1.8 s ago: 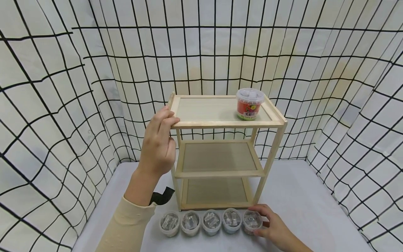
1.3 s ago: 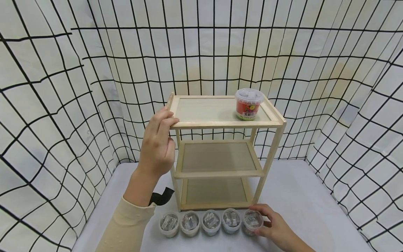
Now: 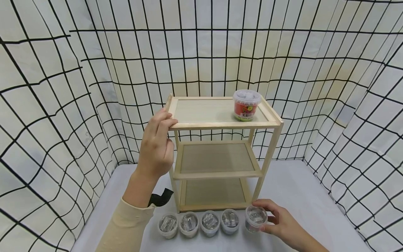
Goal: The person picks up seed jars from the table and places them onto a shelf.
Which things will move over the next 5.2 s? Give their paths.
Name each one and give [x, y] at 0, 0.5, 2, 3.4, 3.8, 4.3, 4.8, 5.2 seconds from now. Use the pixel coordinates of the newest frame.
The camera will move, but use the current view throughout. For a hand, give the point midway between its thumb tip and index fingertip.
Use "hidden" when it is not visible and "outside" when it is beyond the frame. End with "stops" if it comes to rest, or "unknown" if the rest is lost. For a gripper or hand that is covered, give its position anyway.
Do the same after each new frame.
clear seed jar with red label: [256, 218] [254, 218] [253, 204] [246, 185] [242, 180] [238, 173] [233, 169] [227, 165]
right hand: [247, 213] [246, 213] [247, 198] [239, 180] [235, 173] [232, 168] [226, 163] [220, 160]

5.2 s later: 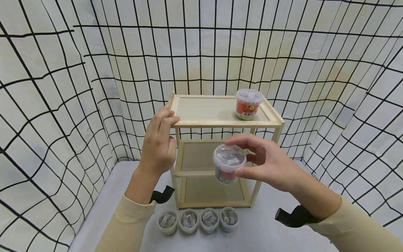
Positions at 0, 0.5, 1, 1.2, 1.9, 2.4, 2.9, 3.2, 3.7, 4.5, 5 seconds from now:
clear seed jar with red label: [229, 163] [220, 155] [214, 145] [214, 140] [207, 126] [203, 119] [201, 112] [200, 108] [200, 106] stops
right hand: [222, 157] [213, 150] [207, 138] [207, 133] [199, 117] [195, 109] [193, 103] [192, 99] [191, 97] [188, 95] [187, 95]

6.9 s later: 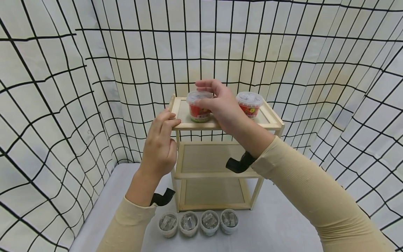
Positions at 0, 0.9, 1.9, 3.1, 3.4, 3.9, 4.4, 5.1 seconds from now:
right hand: [188, 93] [186, 95] [195, 98] [214, 114] [218, 126] [219, 152] [219, 172] [225, 191]

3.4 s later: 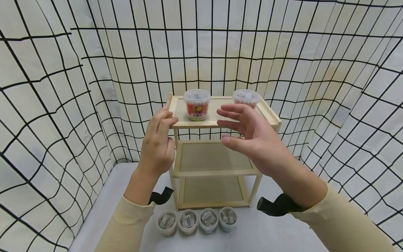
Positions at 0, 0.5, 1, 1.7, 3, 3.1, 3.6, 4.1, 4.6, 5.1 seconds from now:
right hand: [214, 124] [216, 150] [216, 170] [223, 189] [221, 212] stops

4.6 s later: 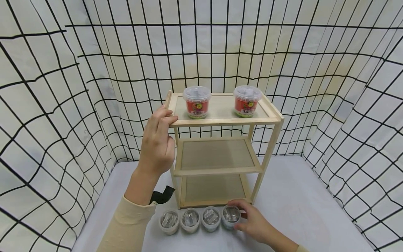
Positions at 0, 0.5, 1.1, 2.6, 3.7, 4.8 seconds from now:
clear seed jar with teal label: [231, 217] [232, 217] [232, 215] [236, 197] [239, 172] [236, 156]
right hand: [222, 214] [223, 213] [223, 211] [229, 192] [232, 167] [229, 151]

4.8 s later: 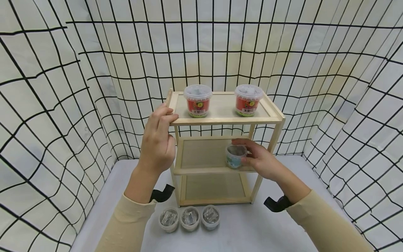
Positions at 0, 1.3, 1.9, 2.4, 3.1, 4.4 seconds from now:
right hand: [229, 150] [224, 144] stops

